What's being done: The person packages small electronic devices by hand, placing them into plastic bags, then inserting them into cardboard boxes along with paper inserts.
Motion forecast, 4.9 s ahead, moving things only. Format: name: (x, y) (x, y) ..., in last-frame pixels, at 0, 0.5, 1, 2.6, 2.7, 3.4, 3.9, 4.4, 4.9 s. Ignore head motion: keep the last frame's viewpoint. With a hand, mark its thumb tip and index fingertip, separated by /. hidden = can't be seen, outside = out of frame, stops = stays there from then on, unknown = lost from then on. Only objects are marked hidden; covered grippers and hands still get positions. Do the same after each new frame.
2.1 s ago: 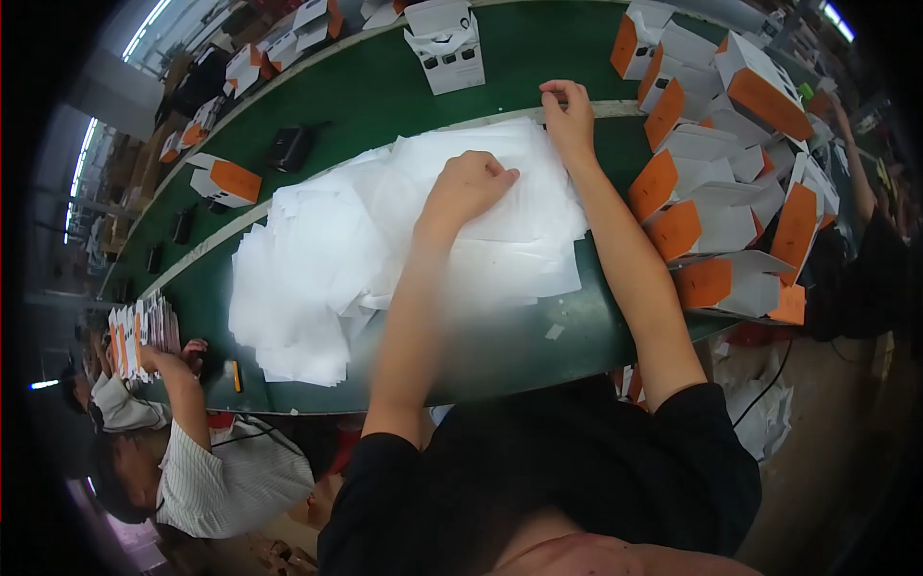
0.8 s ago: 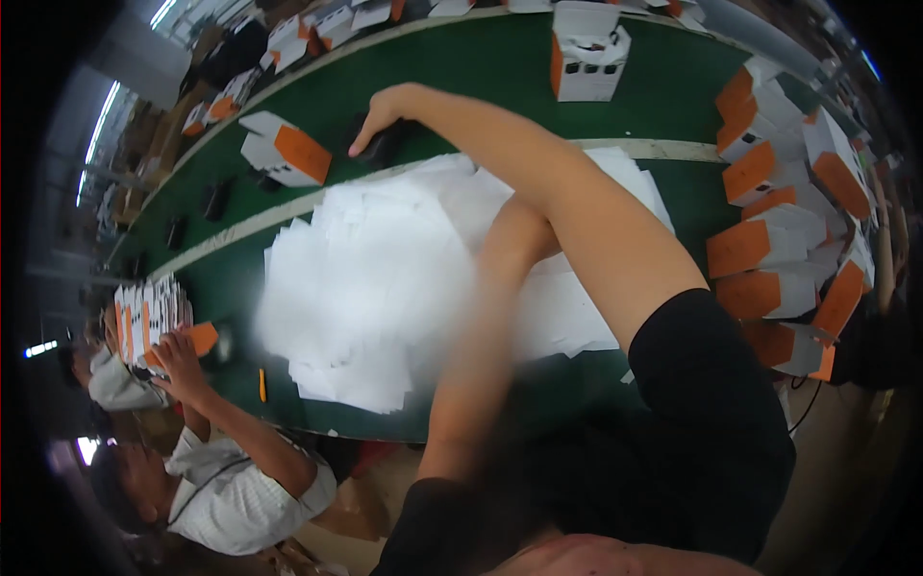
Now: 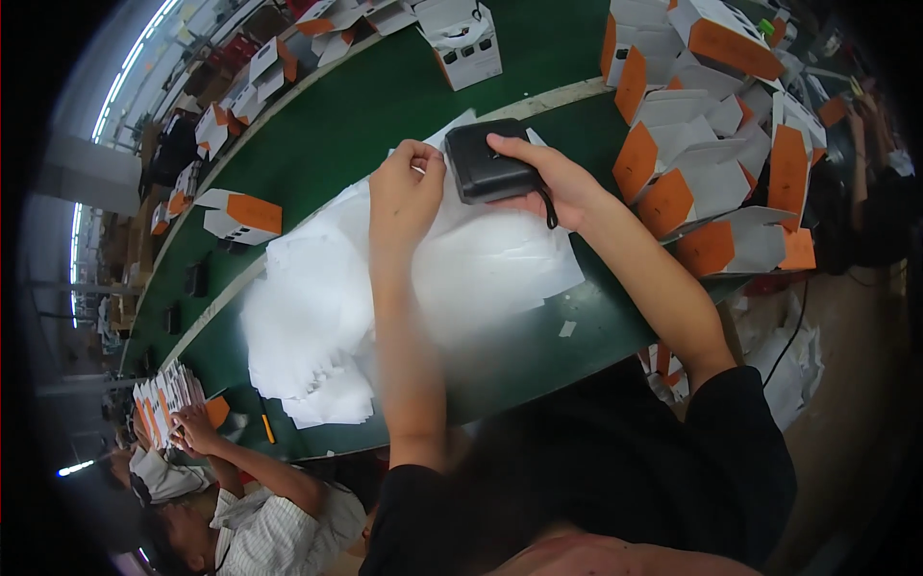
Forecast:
black device with orange buttons: (487, 160) (476, 128) (437, 155) hidden hidden hidden hidden hidden hidden
black device with orange buttons: (235, 245) (235, 245) (235, 245) (235, 245) (235, 245) (235, 245) (235, 245) (235, 245) (310, 170)
white plastic bag: (459, 180) (434, 143) (425, 205) (313, 56) (319, 56) (368, 102) (394, 70) stops
white and orange cardboard box: (241, 217) (241, 217) (241, 217) (376, 116) (383, 114) (394, 101) (403, 84) stops
left hand: (437, 157)/(434, 160) (472, 147)/(470, 149) (388, 146)/(400, 149) (336, 112)/(330, 112) (342, 107)/(337, 107) (366, 87)/(376, 92) (481, 140)/(453, 141) (482, 183)/(480, 188) (510, 184)/(490, 156)
right hand: (500, 133)/(482, 152) (491, 99)/(473, 116) (453, 137)/(470, 179) (372, 74)/(366, 49) (364, 71)/(361, 46) (422, 105)/(408, 91) (515, 94)/(504, 84) (478, 52)/(462, 43) (301, 175)/(315, 149)

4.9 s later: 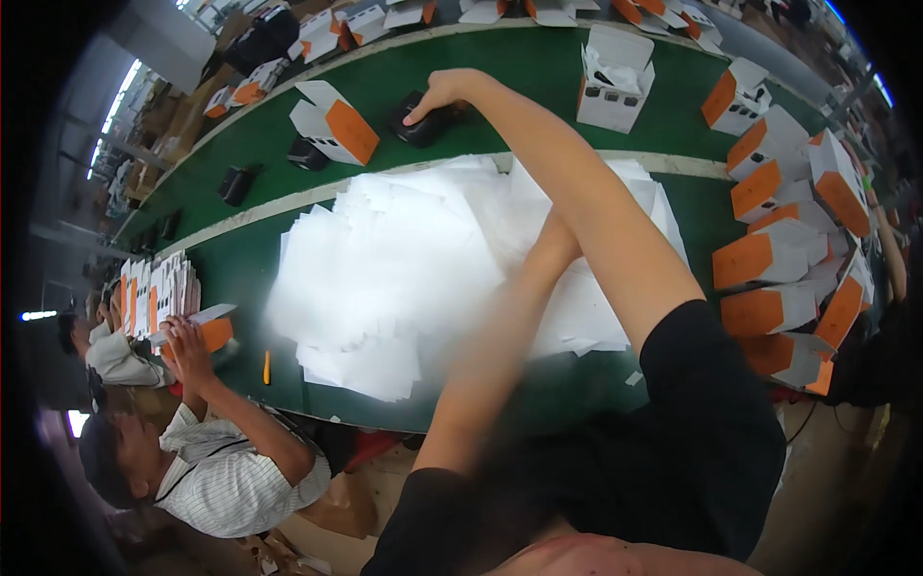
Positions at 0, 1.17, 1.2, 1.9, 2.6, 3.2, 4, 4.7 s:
black device with orange buttons: (418, 120) (708, 218) (723, 220) (686, 217) (612, 192) (607, 169) hidden hidden
white plastic bag: hidden (623, 190) (625, 190) (631, 180) (563, 197) (578, 178) (647, 50) (539, 96)
white and orange cardboard box: (335, 127) (335, 127) (335, 127) (335, 127) (335, 127) (335, 127) (428, 106) (558, 103)
left hand: (619, 223)/(607, 188) (606, 172)/(602, 178) (609, 173)/(604, 179) (628, 174)/(621, 180) (529, 152)/(550, 150) (513, 129)/(533, 136) (398, 81)/(372, 94) (512, 83)/(517, 89)
right hand: (402, 121)/(422, 102) (698, 190)/(667, 184) (715, 186)/(678, 176) (651, 196)/(640, 199) (615, 171)/(607, 214) (621, 157)/(612, 173) (640, 61)/(637, 40) (558, 117)/(531, 82)

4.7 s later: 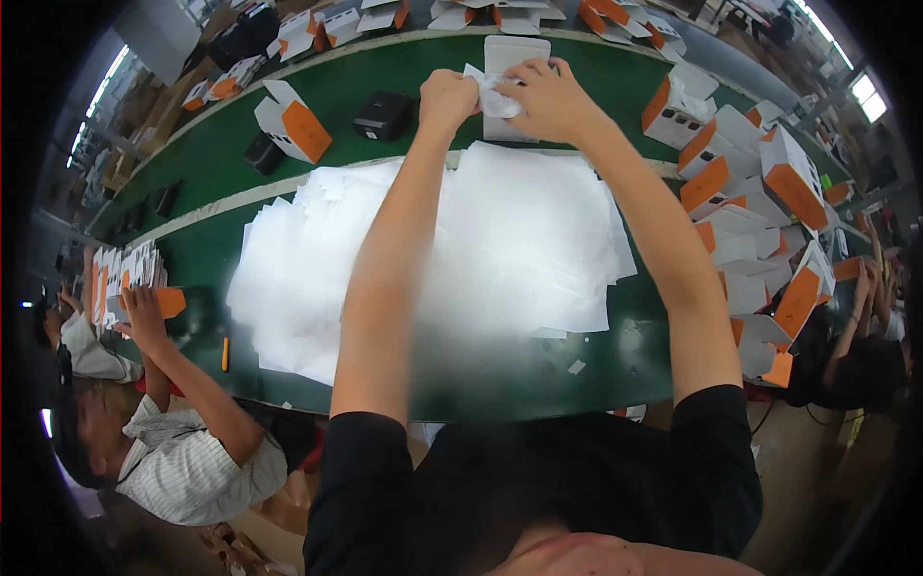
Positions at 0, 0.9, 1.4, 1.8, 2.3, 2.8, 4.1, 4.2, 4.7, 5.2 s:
black device with orange buttons: (382, 115) (382, 115) (418, 116) (472, 69) (621, 220) (616, 212) hidden hidden hidden hidden
white plastic bag: (496, 98) (544, 61) (544, 61) hidden hidden hidden hidden hidden hidden hidden
white plastic bag: hidden (538, 212) (479, 210) (534, 219) (531, 202) (551, 175) (573, 193) (591, 185) (504, 19) (487, 95)
white and orange cardboard box: (512, 104) (630, 88) stops
white and orange cardboard box: (293, 124) (293, 124) (293, 124) (293, 124) (293, 124) (293, 124) (293, 124) (293, 124) (458, 97) (501, 102)
left hand: (473, 86)/(479, 92) (543, 204)/(529, 206) (562, 217)/(550, 206) (540, 210)/(534, 206) (554, 200)/(546, 194) (568, 212)/(561, 206) (590, 150)/(591, 159) (593, 153)/(591, 161) (430, 78)/(419, 84) (462, 79)/(464, 84)
right hand: (515, 119)/(491, 85) (605, 102)/(602, 93) (398, 112)/(427, 98) (482, 88)/(514, 54) (627, 202)/(600, 203) (600, 190)/(585, 196) (552, 215)/(575, 168) (550, 209)/(564, 174) (499, 30)/(512, 7) (501, 126)/(500, 97)

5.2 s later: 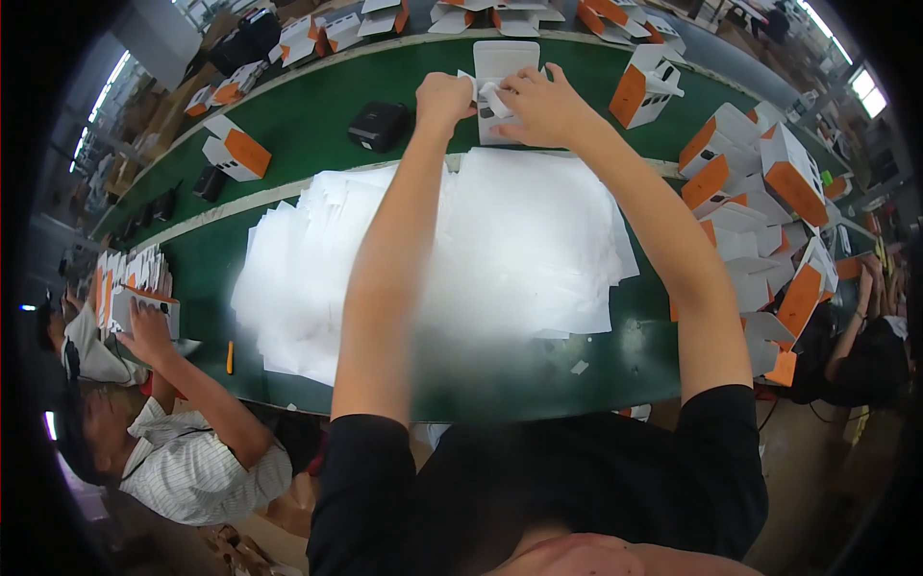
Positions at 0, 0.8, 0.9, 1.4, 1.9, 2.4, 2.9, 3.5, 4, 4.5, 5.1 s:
black device with orange buttons: (379, 125) (394, 128) (404, 127) (682, 169) (660, 115) (583, 130) (552, 144) (552, 135) hidden hidden hidden
white plastic bag: (492, 98) (580, 90) stops
white plastic bag: hidden hidden hidden (545, 217) (531, 161) (476, 125) (493, 177) (507, 149) (506, 164) (499, 163) (512, 51)
white and orange cardboard box: (506, 105) (645, 107) stops
white and orange cardboard box: (236, 150) (236, 150) (236, 150) (236, 150) (236, 150) (236, 150) (236, 150) (236, 150) (236, 150) (337, 109) (510, 113)
left hand: (467, 82)/(470, 86) (541, 218)/(537, 185) (563, 217)/(564, 190) (563, 215)/(551, 207) (507, 141)/(496, 141) (520, 146)/(511, 148) (476, 112)/(483, 114) (453, 112)/(460, 113) (493, 124)/(490, 123) (306, 98)/(299, 96) (469, 81)/(471, 92)
right hand: (506, 129)/(505, 100) (381, 133)/(403, 113) (399, 143)/(398, 121) (587, 80)/(606, 49) (618, 98)/(587, 100) (532, 116)/(535, 118) (554, 99)/(541, 124) (553, 101)/(551, 134) (538, 196)/(509, 140) (528, 197)/(500, 149) (516, 77)/(533, 27)

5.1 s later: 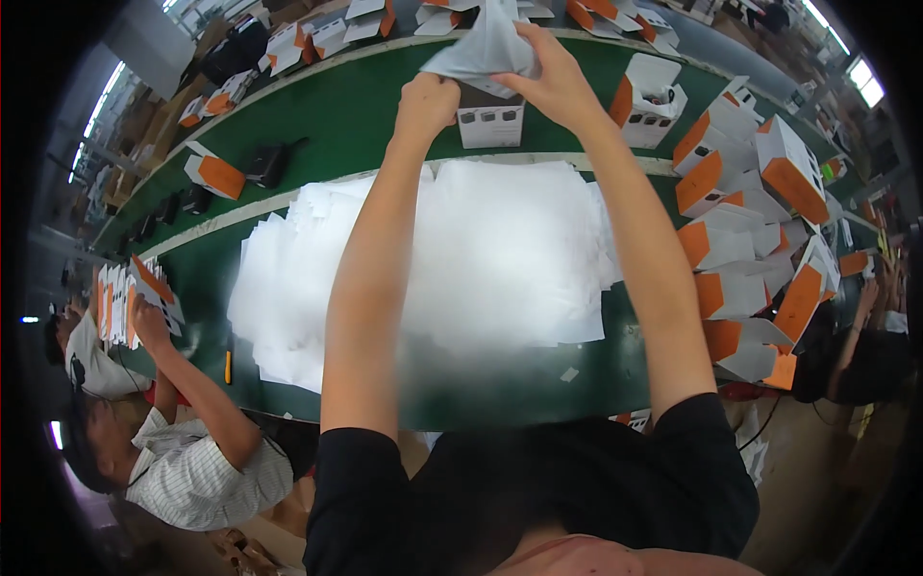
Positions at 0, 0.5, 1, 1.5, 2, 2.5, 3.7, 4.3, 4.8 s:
black device with orange buttons: (267, 164) (267, 164) (267, 164) (267, 164) (306, 166) (337, 125) (662, 159) (629, 133) (550, 146)
white plastic bag: hidden hidden (521, 236) (521, 236) (521, 236) (521, 236) (539, 229) (517, 197) (470, 153)
white and orange cardboard box: (490, 114) (473, 81) (503, 78) stops
left hand: (450, 83)/(453, 94) (438, 61)/(438, 70) (532, 230)/(510, 230) (523, 206)/(510, 210) (552, 241)/(547, 227) (526, 213)/(527, 195) (546, 205)/(525, 200) (510, 178)/(503, 178) (505, 139)/(502, 142)
right hand: (495, 76)/(510, 24) (560, 104)/(566, 87) (591, 130)/(588, 121) (439, 75)/(431, 81) (296, 163)/(317, 134) (343, 140)/(339, 106) (601, 91)/(615, 64) (616, 109)/(593, 114) (535, 127)/(535, 134)

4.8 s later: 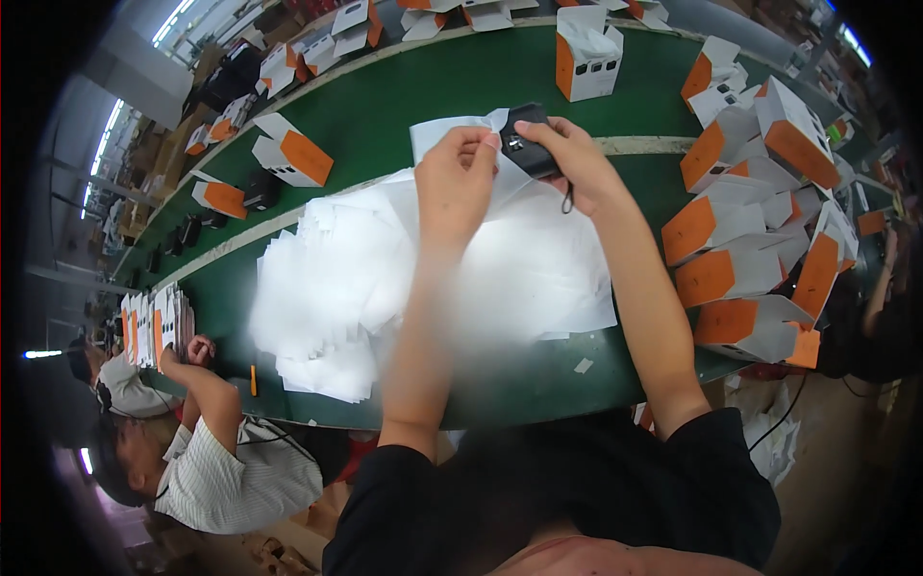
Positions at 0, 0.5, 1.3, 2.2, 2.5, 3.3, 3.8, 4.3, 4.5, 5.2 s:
black device with orange buttons: (528, 140) (487, 165) hidden hidden hidden hidden hidden hidden hidden hidden
black device with orange buttons: (261, 192) (261, 192) (261, 192) (261, 192) (261, 192) (326, 162) (405, 112) (715, 181) (702, 145) (579, 98)
white plastic bag: (461, 156) (483, 170) (535, 124) (488, 29) (438, 70) (447, 72) stops
white plastic bag: hidden hidden hidden hidden hidden hidden hidden (530, 219) (530, 215) (504, 168)
white and orange cardboard box: (293, 153) (293, 153) (293, 153) (402, 119) (451, 119) (453, 87) stops
left hand: (494, 138)/(492, 141) (448, 126)/(466, 127) (513, 103)/(523, 105) (372, 107)/(363, 105) (411, 99)/(417, 104) (333, 136)/(313, 132) (397, 146)/(375, 82) (546, 204)/(538, 197) (547, 210)/(529, 209) (492, 125)/(487, 127)
right hand: (522, 122)/(527, 128) (527, 121)/(526, 141) (483, 191)/(497, 131) (456, 74)/(467, 52) (455, 86)/(443, 50) (577, 101)/(574, 94) (493, 118)/(500, 91) (642, 46)/(621, 35) (683, 68)/(651, 42) (583, 95)/(558, 105)

